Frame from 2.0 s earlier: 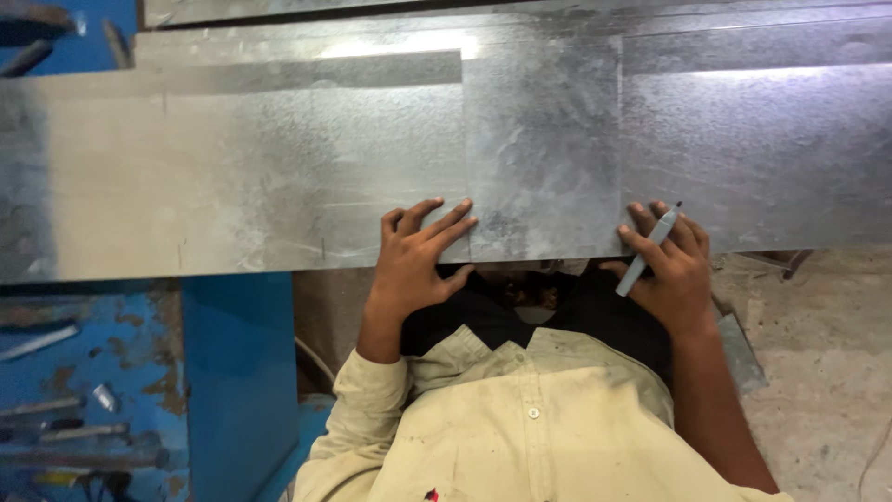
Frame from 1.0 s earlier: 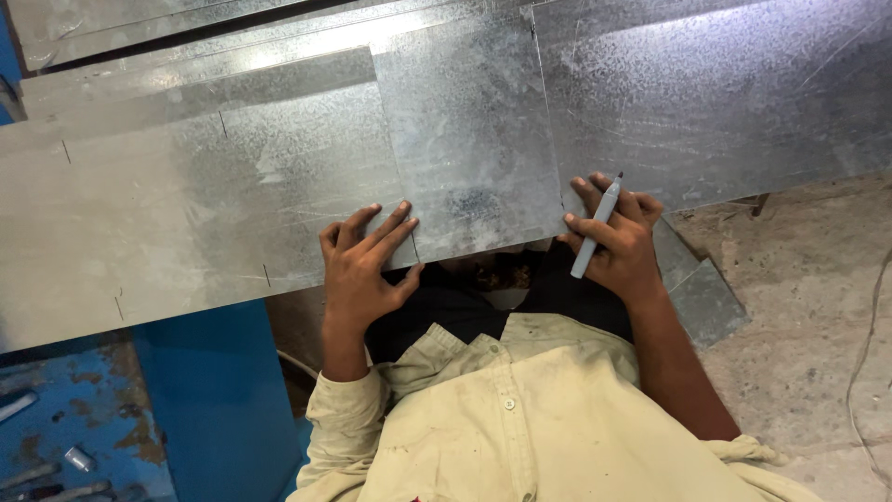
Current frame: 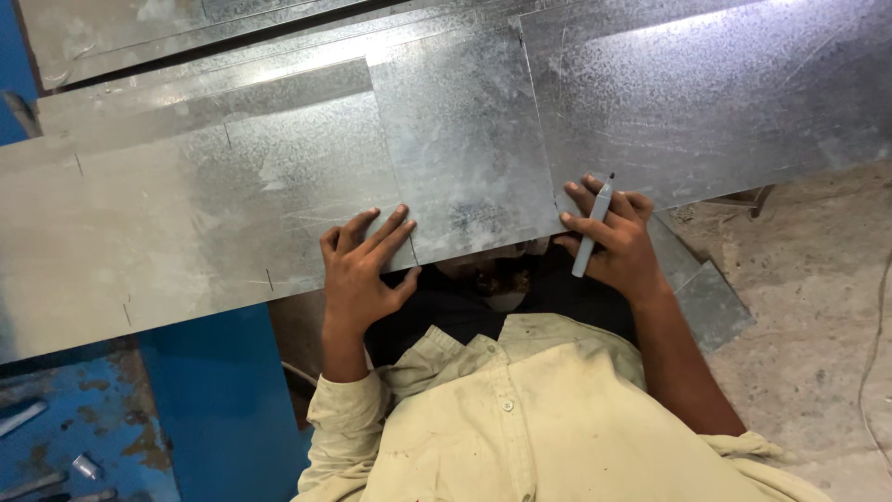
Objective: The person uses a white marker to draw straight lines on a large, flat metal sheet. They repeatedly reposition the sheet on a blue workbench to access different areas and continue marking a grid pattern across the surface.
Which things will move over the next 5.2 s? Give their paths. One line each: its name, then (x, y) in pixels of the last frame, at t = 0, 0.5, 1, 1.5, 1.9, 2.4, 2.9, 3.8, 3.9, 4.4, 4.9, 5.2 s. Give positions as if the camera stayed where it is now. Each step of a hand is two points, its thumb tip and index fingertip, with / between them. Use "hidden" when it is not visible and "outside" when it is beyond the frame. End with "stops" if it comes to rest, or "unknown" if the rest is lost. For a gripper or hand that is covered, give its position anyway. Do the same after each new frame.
white marker pen: (594, 226) (641, 155) (590, 58) outside outside (574, 3) (635, 70) (606, 49) (606, 23) (567, 44) stops
small rectangular metal template plate: (466, 144) (464, 144) (463, 131) (473, 131) (464, 126) (466, 129) (461, 138) (458, 132) stops
left hand: (416, 271)/(413, 223) (439, 226)/(397, 146) (505, 83)/(463, 28) (498, 84)/(464, 35) (487, 90)/(459, 31) (489, 91)/(465, 38) (507, 143)/(480, 51) (497, 130)/(475, 57) (501, 129)/(480, 56) (513, 155)/(500, 62) stops
right hand: (557, 242)/(564, 219) (652, 135)/(611, 131) (571, 36)/(567, 32) outside outside outside (630, 25)/(607, 34) (622, 45)/(589, 20) outside (542, 25)/(544, 32) (537, 27)/(538, 28) (540, 29)/(541, 36)

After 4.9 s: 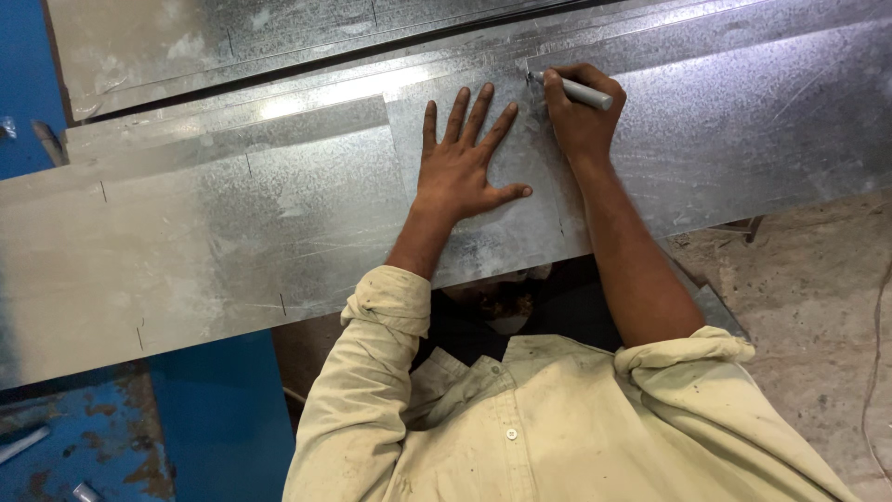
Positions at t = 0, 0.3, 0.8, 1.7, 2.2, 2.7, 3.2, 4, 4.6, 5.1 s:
white marker pen: (573, 89) (573, 91) (577, 97) (575, 93) (561, 84) (613, 130) (607, 237) (616, 237) (593, 254) (736, 193)
small rectangular metal template plate: (474, 172) (474, 171) (471, 170) (466, 168) (463, 169) (464, 167) (463, 169) (460, 167) (460, 164) (443, 179)
long galvanized metal sheet with tick marks: (362, 199) (362, 199) (362, 199) (362, 199) (362, 199) (362, 199) (362, 199) (362, 199) (362, 199) (333, 209)
right hand: (549, 73)/(550, 74) (552, 74)/(552, 80) (555, 82)/(554, 89) (564, 76)/(569, 86) (540, 71)/(554, 81) (597, 110)/(592, 116) (589, 219)/(590, 219) (600, 217)/(601, 219) (578, 237)/(580, 235) (694, 218)/(703, 173)

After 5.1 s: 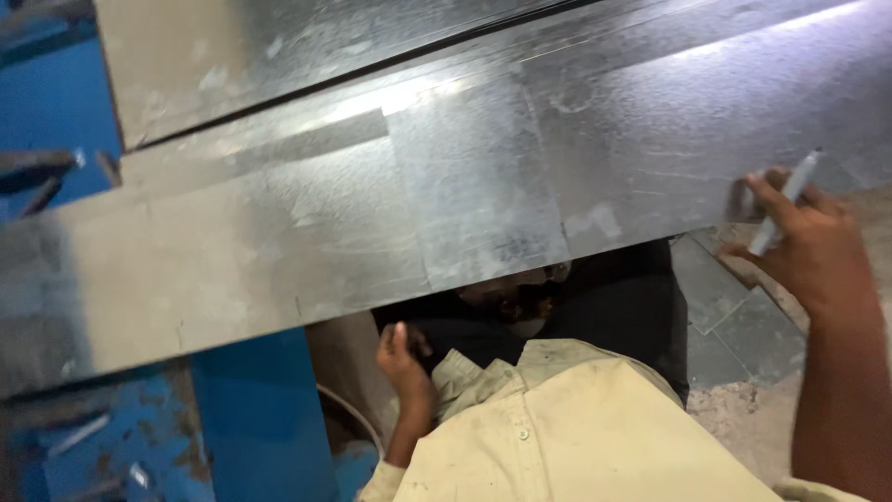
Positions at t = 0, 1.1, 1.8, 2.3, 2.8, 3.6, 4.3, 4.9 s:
white marker pen: (785, 201) (669, 245) (610, 247) (610, 222) (638, 239) (642, 240) (644, 241) (669, 241)
small rectangular metal template plate: (474, 181) (474, 181) (546, 192) (534, 169) (534, 167) (537, 159) (534, 163) (526, 164)
long galvanized metal sheet with tick marks: (365, 211) (306, 226) (392, 193) stops
left hand: (400, 325)/(413, 334) (307, 308)/(311, 311) (495, 247)/(460, 206) (480, 300)/(452, 227) (481, 287)/(467, 244) (481, 283)/(467, 241) (479, 285)/(467, 248) (472, 285)/(464, 247)
right hand: (736, 227)/(746, 179) (640, 261)/(646, 246) (574, 306)/(579, 235) (586, 271)/(578, 214) (601, 269)/(606, 235) (601, 262)/(608, 236) (601, 266)/(609, 238) (626, 259)/(624, 241)

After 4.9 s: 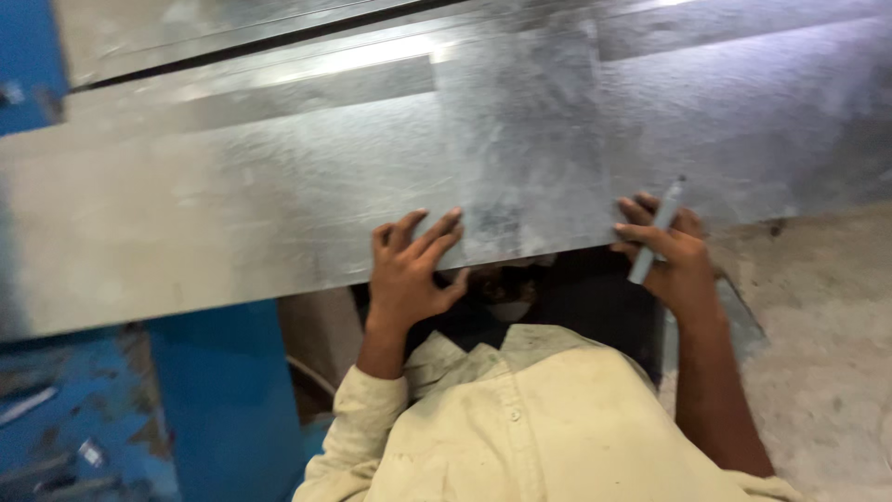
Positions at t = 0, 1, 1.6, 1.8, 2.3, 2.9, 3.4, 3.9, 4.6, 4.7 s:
white marker pen: (658, 230) (706, 155) (640, 65) (642, 65) (647, 63) (656, 55) (641, 55) (668, 84) (674, 224) (669, 218)
small rectangular metal template plate: (523, 145) (524, 141) (532, 133) (534, 128) (535, 129) (537, 124) (543, 121) (549, 119) (565, 115) (565, 112)
left hand: (463, 268)/(456, 228) (482, 249)/(442, 167) (550, 185)/(572, 59) (551, 184)/(574, 59) (557, 180)/(571, 60) (557, 180)/(571, 60) unknown
right hand: (615, 247)/(615, 228) (716, 134)/(687, 122) (628, 50)/(638, 63) (630, 47)/(640, 62) (640, 46)/(647, 62) (647, 37)/(651, 50) (634, 36)/(639, 53) (657, 64)/(663, 80) (665, 201)/(667, 212) (660, 199)/(665, 207)

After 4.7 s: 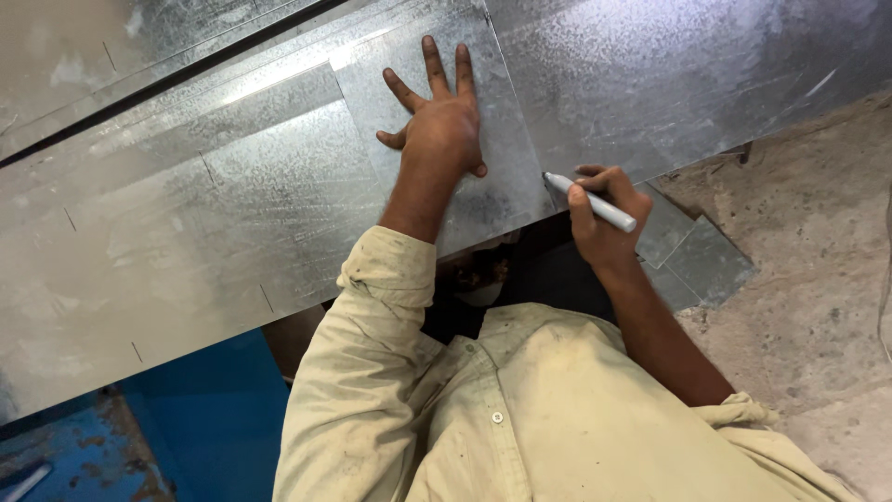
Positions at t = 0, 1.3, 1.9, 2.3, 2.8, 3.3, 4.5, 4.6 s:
white marker pen: (590, 201) (691, 156) (629, 175) (568, 185) (502, 228) (516, 155) (523, 162) (519, 179)
small rectangular metal template plate: (439, 130) (283, 190) (283, 190) (283, 190) (217, 265) (353, 220) (392, 214) (392, 276)
long galvanized metal sheet with tick marks: (298, 188) (251, 194) (460, 136) (373, 178) (270, 243) stops
left hand: (487, 169)/(461, 46) (331, 268)/(356, 284) (250, 314)/(266, 324) (246, 329)/(260, 340) (302, 193)/(237, 182) (359, 214)/(321, 200) (384, 213)/(352, 190) (378, 222)/(342, 202)
right hand: (576, 183)/(584, 190) (647, 116)/(636, 107) (611, 190)/(601, 151) (538, 223)/(539, 178) (471, 231)/(462, 209) (482, 162)/(483, 148) (480, 113)/(484, 96) (488, 170)/(492, 153)

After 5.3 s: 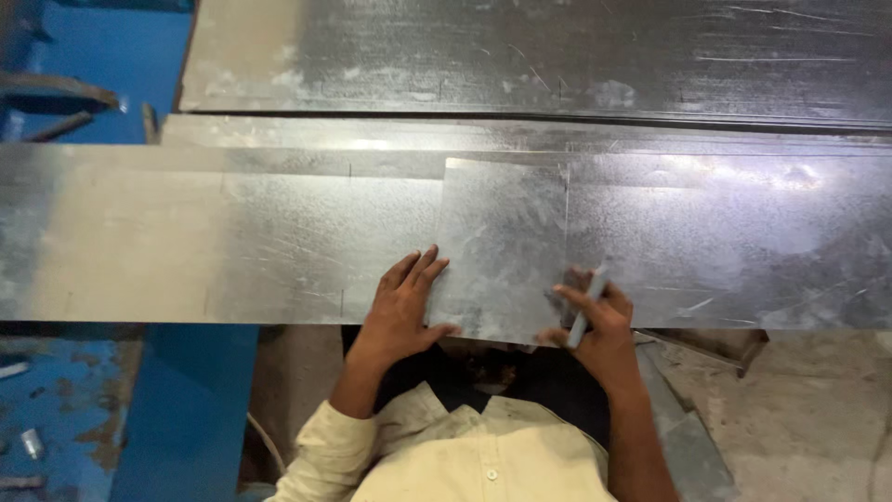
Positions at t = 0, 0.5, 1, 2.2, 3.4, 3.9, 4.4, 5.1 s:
white marker pen: (587, 307) (587, 315) (604, 316) (596, 314) (596, 310) (597, 308) (611, 307) (602, 316)
small rectangular metal template plate: (502, 251) (488, 235) (506, 234) (498, 231) (498, 222) stops
right hand: (549, 332)/(566, 289) (565, 331)/(559, 300) (579, 332)/(576, 300) (566, 320)/(574, 298) (555, 322)/(573, 298) (556, 323)/(573, 297) (566, 318)/(581, 294) (565, 321)/(577, 305)

